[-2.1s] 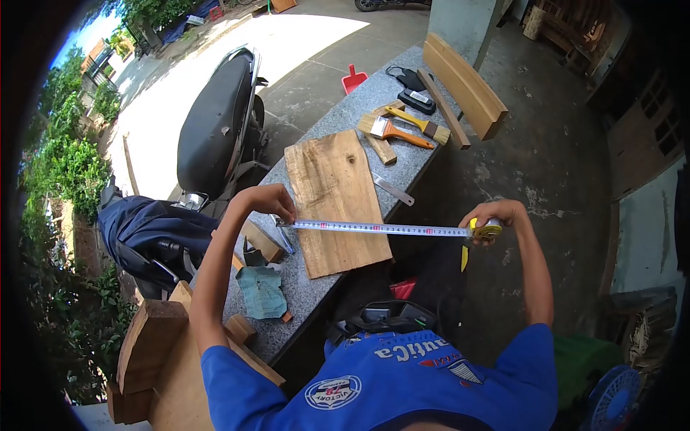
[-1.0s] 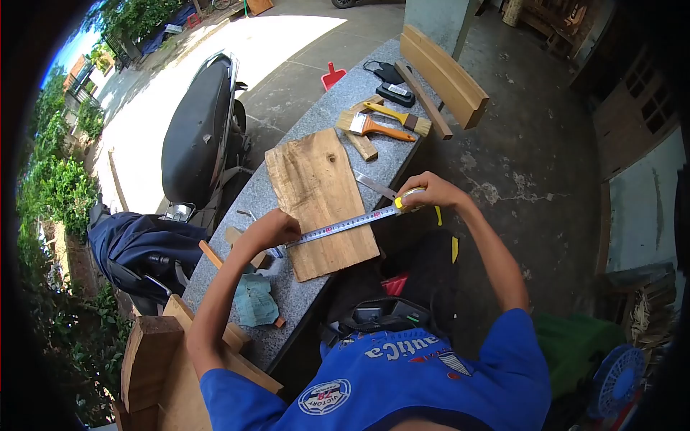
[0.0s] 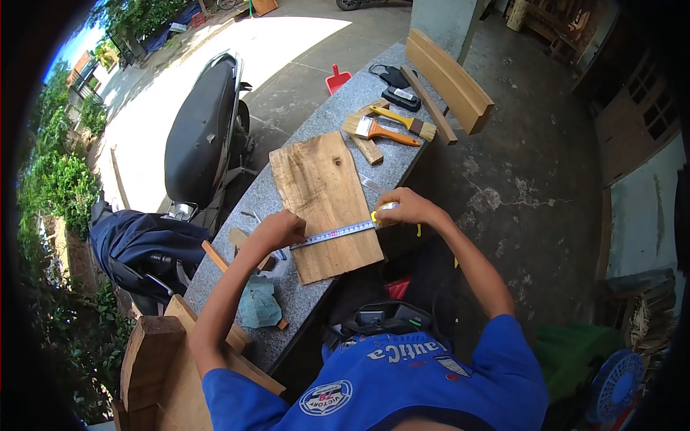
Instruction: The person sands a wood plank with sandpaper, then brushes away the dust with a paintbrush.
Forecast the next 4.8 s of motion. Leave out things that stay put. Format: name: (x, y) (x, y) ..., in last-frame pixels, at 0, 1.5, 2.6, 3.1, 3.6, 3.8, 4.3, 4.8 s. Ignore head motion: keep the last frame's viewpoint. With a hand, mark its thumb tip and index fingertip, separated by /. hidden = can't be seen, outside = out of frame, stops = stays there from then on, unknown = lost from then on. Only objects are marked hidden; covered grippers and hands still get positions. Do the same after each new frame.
wide wooden plank: (326, 207) (326, 207) (325, 212) (328, 209) (325, 218) (330, 236) (332, 208) (339, 211)
yellow tape measure: (385, 214) (421, 214) (395, 157) stops
orange-handled paintbrush: (376, 130) (376, 130) (376, 130) (376, 130) (370, 110) (322, 102) (265, 141) (279, 175)
left hand: (300, 241)/(298, 236) (309, 163)/(306, 154) (302, 143)/(290, 145) (334, 136)/(339, 114) (365, 115)/(368, 104) (328, 103)/(335, 86) (289, 150)/(288, 130) (293, 186)/(299, 168)
right hand: (377, 217)/(379, 215) (412, 221)/(416, 213) (375, 243)/(369, 241) (391, 211)/(384, 216) (392, 223)/(384, 222) (399, 230)/(392, 231) (402, 208)/(396, 207) (389, 225)/(385, 219)

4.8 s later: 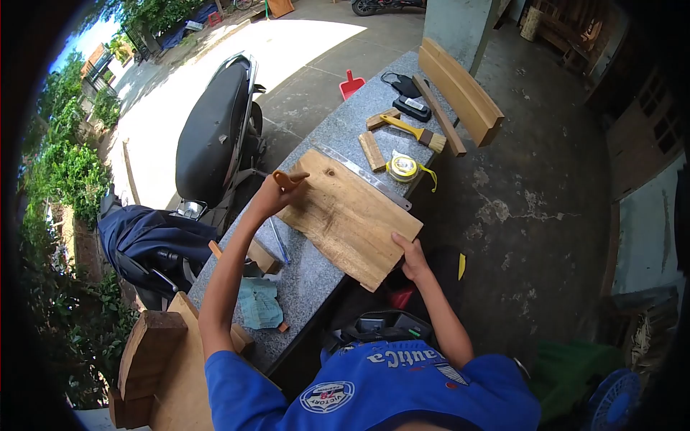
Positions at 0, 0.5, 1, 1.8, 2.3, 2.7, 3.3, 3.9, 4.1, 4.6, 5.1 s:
orange-handled paintbrush: (287, 181) (304, 209) (328, 238) (357, 228) (346, 239) (364, 206) (361, 212) (348, 197) (332, 226) (347, 195) (288, 172)
left hand: (300, 192)/(308, 174) (312, 217)/(321, 200) (326, 247)/(340, 232) (297, 179)/(288, 169) (296, 179)/(288, 169) (296, 179)/(288, 169) (296, 180)/(289, 170) (296, 180)/(289, 171) (295, 179)/(288, 170) (315, 209)/(332, 179) (301, 189)/(303, 173)
right hand: (394, 235)/(390, 229) (393, 233)/(389, 226) (386, 244)/(395, 236) (349, 224)/(345, 223) (341, 228)/(337, 229) (351, 210)/(349, 211) (348, 212)/(346, 214) (339, 190)/(342, 193) (325, 227)/(329, 230) (337, 192)/(341, 188) (345, 203)/(346, 191)

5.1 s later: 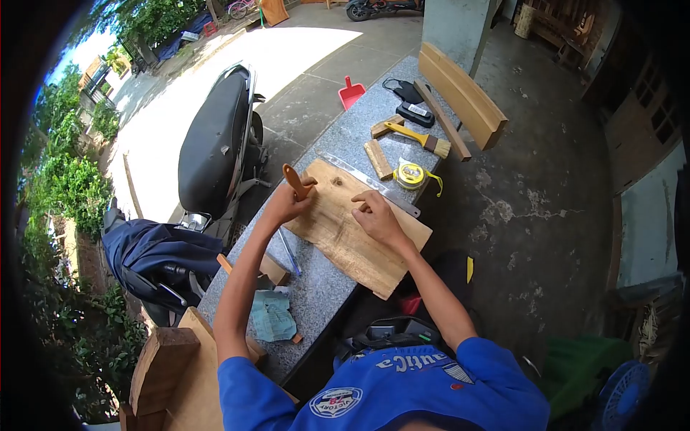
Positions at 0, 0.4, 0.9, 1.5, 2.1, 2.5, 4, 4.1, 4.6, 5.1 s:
orange-handled paintbrush: (295, 183) (293, 201) (360, 207) (325, 159) (335, 153) (339, 155) (351, 146) (347, 167) (347, 178) (331, 190)
left hand: (309, 200)/(311, 184) (301, 217)/(304, 200) (340, 232)/(329, 227) (367, 259)/(381, 237) (325, 199)/(327, 199) (298, 191)/(289, 185) (298, 191)/(289, 186) (299, 192)/(290, 187) (297, 191)/(290, 187) (265, 185)/(279, 185)
right hand: (354, 213)/(355, 200) (356, 208)/(357, 202) (337, 220)/(331, 209) (315, 168)/(319, 163) (323, 160)/(332, 161) (323, 156)/(336, 160) (334, 137)/(343, 147) (332, 163)/(342, 170) (335, 171)/(342, 179) (316, 185)/(326, 192)

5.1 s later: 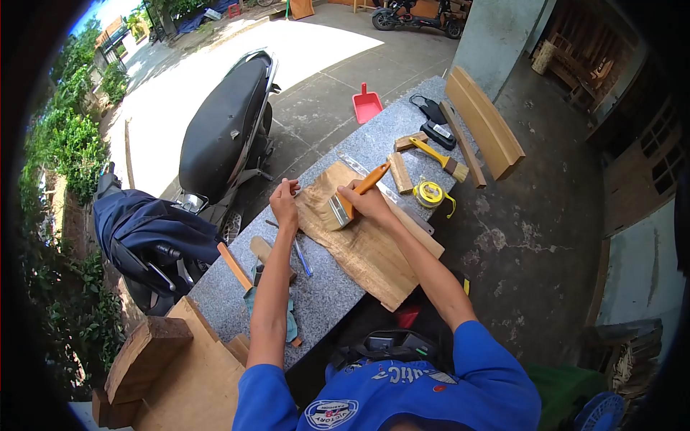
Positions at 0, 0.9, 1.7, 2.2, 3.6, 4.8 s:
orange-handled paintbrush: (354, 196) (320, 186) (348, 202) (373, 213) (423, 244) (470, 243)
left hand: (283, 179)/(296, 181) (267, 175)/(290, 168) (316, 194)/(311, 183) stops
right hand: (340, 188)/(347, 197) (311, 175)/(315, 187) (331, 203)/(341, 209) (354, 218)/(363, 225) (408, 236)/(414, 246) (467, 226)/(467, 241)

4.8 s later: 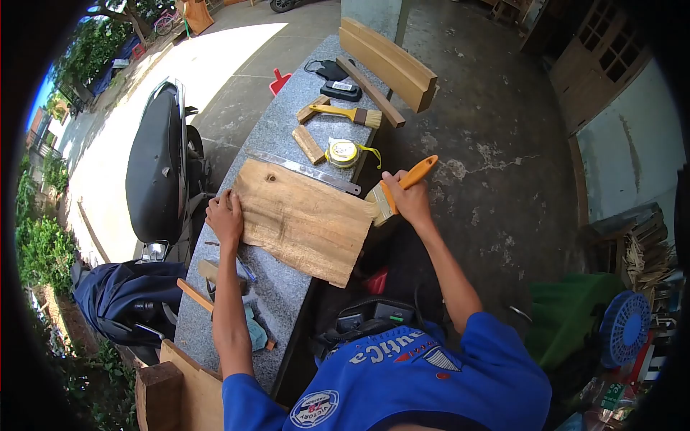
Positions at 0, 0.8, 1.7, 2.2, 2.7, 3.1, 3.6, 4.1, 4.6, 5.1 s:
orange-handled paintbrush: (398, 189) (363, 234) (302, 206) (303, 178) (198, 182) (216, 193) (217, 181) (225, 166) (241, 198) (234, 176)
left hand: (235, 196)/(229, 190) (235, 196)/(229, 191) (235, 196)/(229, 191) (275, 208)/(271, 165) (213, 178)/(209, 171) (239, 194)/(237, 178) (230, 183)/(226, 173) (241, 167)/(240, 153) (259, 195)/(258, 177) (243, 171)/(240, 159)
right hand: (387, 173)/(394, 188) (345, 239)/(349, 234) (282, 214)/(293, 213) (279, 198)/(294, 189) (307, 219)/(313, 217) (311, 231)/(314, 224) stops

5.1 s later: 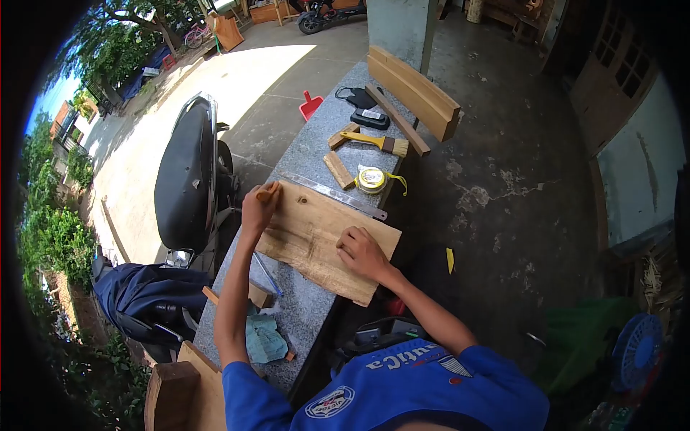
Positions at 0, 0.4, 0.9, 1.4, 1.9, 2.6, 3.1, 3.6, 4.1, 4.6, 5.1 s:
orange-handled paintbrush: (267, 195) (328, 242) (342, 210) (336, 239) (319, 205) (381, 290) (405, 245) (319, 207) (344, 183) stops
blue-green sandpaper sheet: (264, 338) (264, 338) (264, 338) (264, 338) (264, 338) (264, 338) (264, 338) (264, 338) (264, 338) (251, 332) (254, 332)
left hand: (276, 192)/(274, 180) (345, 261)/(343, 248) (285, 214)/(276, 199) stops
right hand: (342, 252)/(343, 248) (345, 238)/(337, 218) (334, 215)/(340, 199) (326, 241)/(321, 238) (308, 214)/(300, 208) (378, 309)/(369, 305) (390, 252)/(392, 235) (311, 210)/(316, 192) (316, 234)/(315, 231) (252, 299)/(249, 293) (257, 302)/(252, 293)

